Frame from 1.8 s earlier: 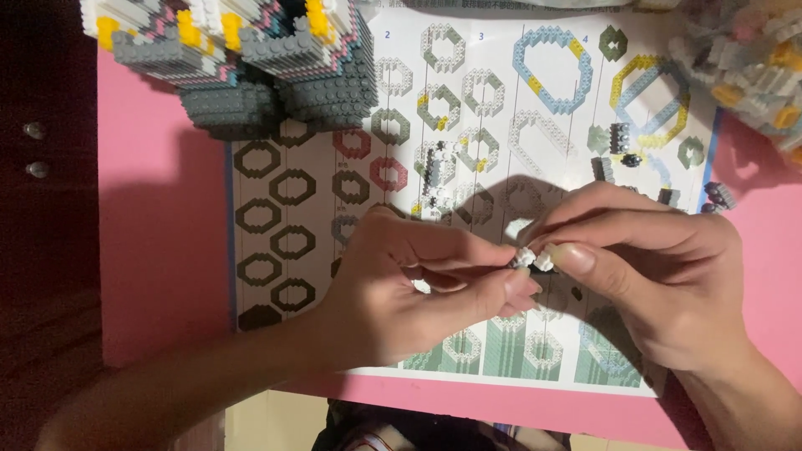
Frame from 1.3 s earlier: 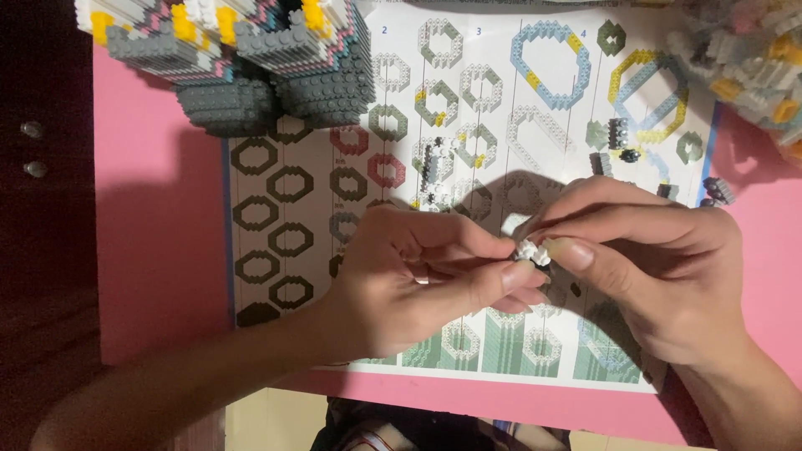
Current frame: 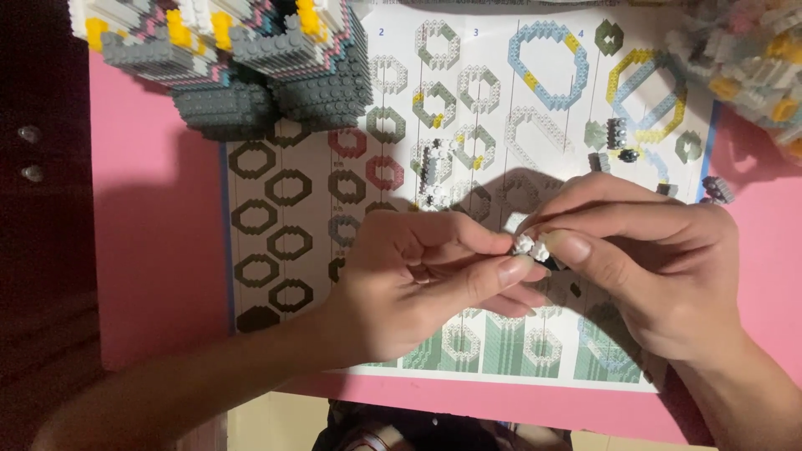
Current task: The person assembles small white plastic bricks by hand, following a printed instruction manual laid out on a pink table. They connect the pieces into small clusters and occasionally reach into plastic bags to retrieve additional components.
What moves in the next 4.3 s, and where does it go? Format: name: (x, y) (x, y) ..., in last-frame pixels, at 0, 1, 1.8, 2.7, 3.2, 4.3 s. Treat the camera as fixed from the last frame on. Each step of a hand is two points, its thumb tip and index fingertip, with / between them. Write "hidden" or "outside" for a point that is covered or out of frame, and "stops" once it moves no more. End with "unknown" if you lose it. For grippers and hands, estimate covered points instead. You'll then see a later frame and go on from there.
left hand: (508, 280)/(519, 261) (509, 281)/(513, 261) (502, 277)/(506, 257) (510, 269)/(524, 249) stops
right hand: (555, 242)/(545, 235) (558, 240)/(542, 232) (549, 234)/(538, 230) (543, 230)/(530, 225) (536, 235)/(526, 232) (541, 247)/(529, 236)

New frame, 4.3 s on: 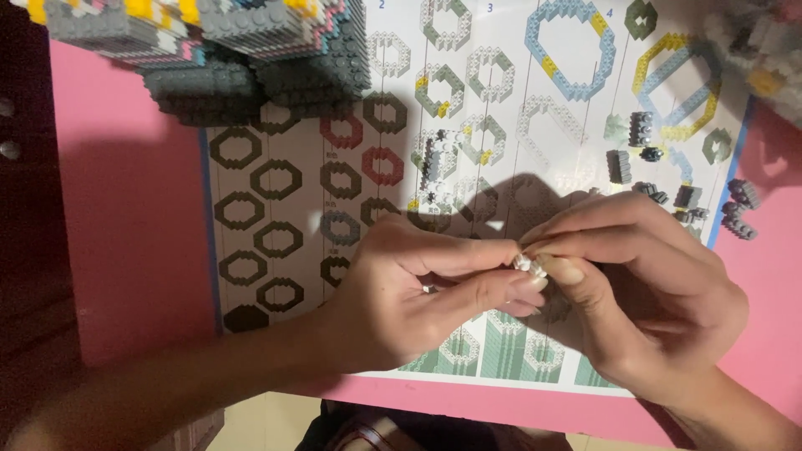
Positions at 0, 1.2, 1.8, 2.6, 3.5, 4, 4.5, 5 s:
white brick cluster: (529, 266) (525, 256) (553, 316) (496, 172) (492, 193) (496, 207) stops
small white brick: hidden hidden (624, 195) hidden (553, 247) (544, 252) stops
left hand: (519, 288)/(535, 256) (517, 286)/(534, 260) (541, 328)/(544, 304) (507, 208)/(513, 225) (503, 233)/(516, 233) (498, 253)/(498, 229) (506, 253)/(511, 223) (502, 251)/(511, 223)
right hand: (556, 259)/(542, 244) (546, 243)/(540, 238) (551, 328)/(546, 301) (611, 212)/(619, 192) (565, 262)/(556, 213) (555, 265)/(552, 240) (551, 269)/(553, 243) (553, 262)/(547, 235)

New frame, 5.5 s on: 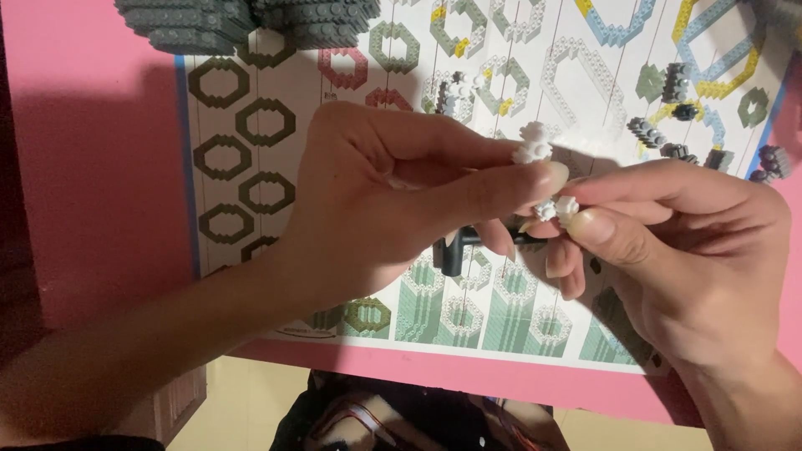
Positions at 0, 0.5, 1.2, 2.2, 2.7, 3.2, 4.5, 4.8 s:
white brick cluster: (534, 143) (532, 142) (528, 141) (529, 152) (522, 160) (521, 173) (631, 237) (612, 222)
small white brick: (566, 207) (567, 204) (567, 206) (560, 210) (548, 210) (547, 210) (610, 253) (658, 258)
left hand: (533, 198)/(541, 171) (533, 198)/(537, 174) (533, 186)/(535, 178) (537, 193)/(537, 187) (519, 198)/(532, 162) (521, 206)/(530, 173) (638, 259)/(632, 229) (632, 259)/(622, 215)
right hand: (575, 223)/(570, 197) (581, 223)/(569, 192) (588, 225)/(573, 200) (576, 226)/(572, 209) (556, 227)/(560, 212) (548, 222)/(549, 215) (563, 261)/(566, 234) (607, 256)/(594, 236)

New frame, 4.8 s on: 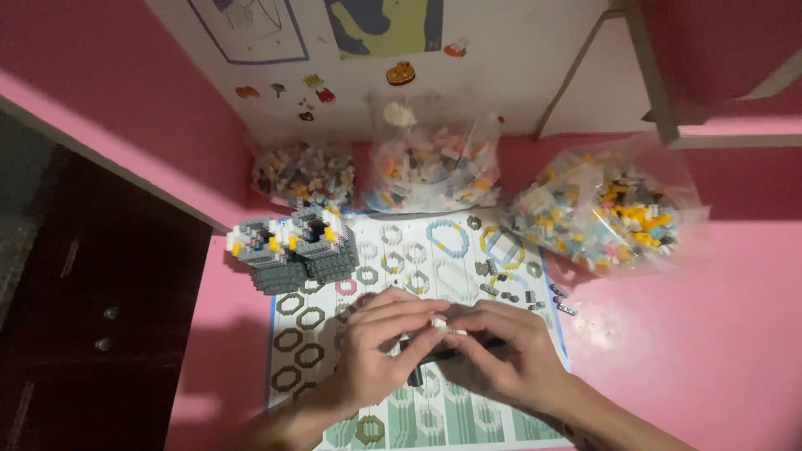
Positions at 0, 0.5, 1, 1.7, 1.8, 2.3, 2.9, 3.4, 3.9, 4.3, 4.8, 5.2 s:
white brick cluster: (439, 322) (450, 335) (451, 317) (399, 316) (393, 308) hidden hidden hidden hidden hidden hidden hidden
left hand: (445, 332)/(446, 320) (460, 338)/(456, 330) (460, 324)/(457, 312) (409, 330)/(399, 341) (400, 317)/(390, 317) (436, 339)/(414, 355) (395, 315)/(386, 305) (370, 304)/(371, 296) (389, 306)/(386, 282) (387, 298)/(389, 281) (389, 310)/(383, 290) (454, 323)/(433, 296)
right hand: (448, 338)/(448, 334) (456, 340)/(458, 325) (459, 319)/(466, 304) (493, 304)/(490, 312) (486, 298)/(487, 310) (429, 383)/(427, 335) (426, 331)/(439, 286) (424, 335)/(431, 288) (412, 374)/(406, 310) (398, 374)/(399, 310) (469, 407)/(475, 391) (522, 319)/(527, 316)

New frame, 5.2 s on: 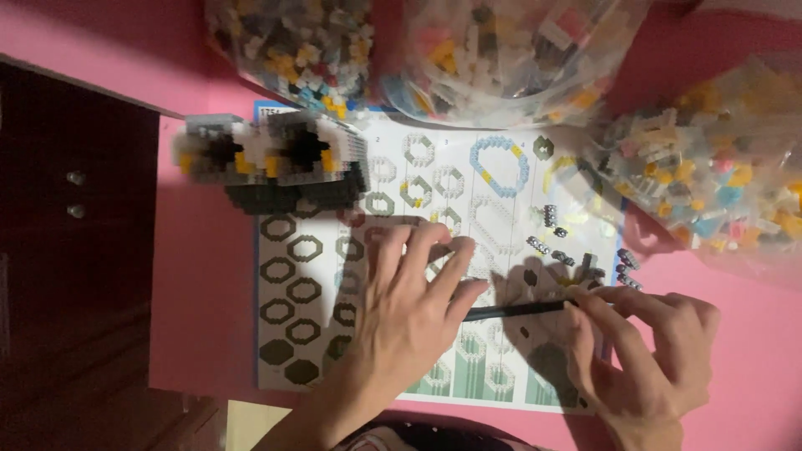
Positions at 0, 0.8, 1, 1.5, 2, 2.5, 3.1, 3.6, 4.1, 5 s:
white brick cluster: hidden (479, 320) (449, 356) (192, 273) (220, 248) (233, 241) (243, 236) (246, 232) stops
left hand: (486, 282)/(465, 248) (483, 320)/(459, 324) (455, 356)/(429, 355) (204, 277)/(183, 259) (229, 257)/(215, 245) (235, 259)/(219, 246) (243, 259)/(225, 245) (245, 257)/(229, 245) (246, 259)/(232, 245) (250, 258)/(238, 245)
right hand: (576, 299)/(584, 296) (365, 65)/(316, 39) outside outside (275, 11)/outside (293, 5)/outside (304, 16)/(298, 1) (310, 20)/(308, 1) (323, 27)/(311, 22) (292, 10)/(318, 7)

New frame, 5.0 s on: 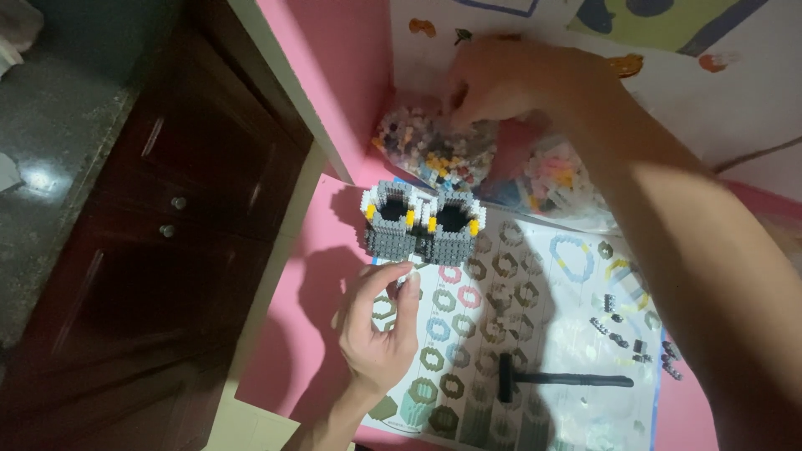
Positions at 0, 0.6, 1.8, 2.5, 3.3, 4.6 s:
white brick cluster: (416, 263) (418, 261) (505, 313) (574, 384) (604, 378) (601, 379)
small white brick: hidden hidden hidden (585, 379) (614, 383) (631, 373)
left hand: (411, 281)/(407, 270) (413, 281)/(409, 271) (499, 330)/(505, 308) (592, 399)/(567, 371) (613, 391)/(618, 379) (611, 390)/(602, 375)
right hand: (456, 127)/(473, 129) (472, 130)/(480, 120) (556, 345)/(554, 327) (594, 381)/(587, 370) (625, 382)/(611, 374) (634, 375)/(635, 372)

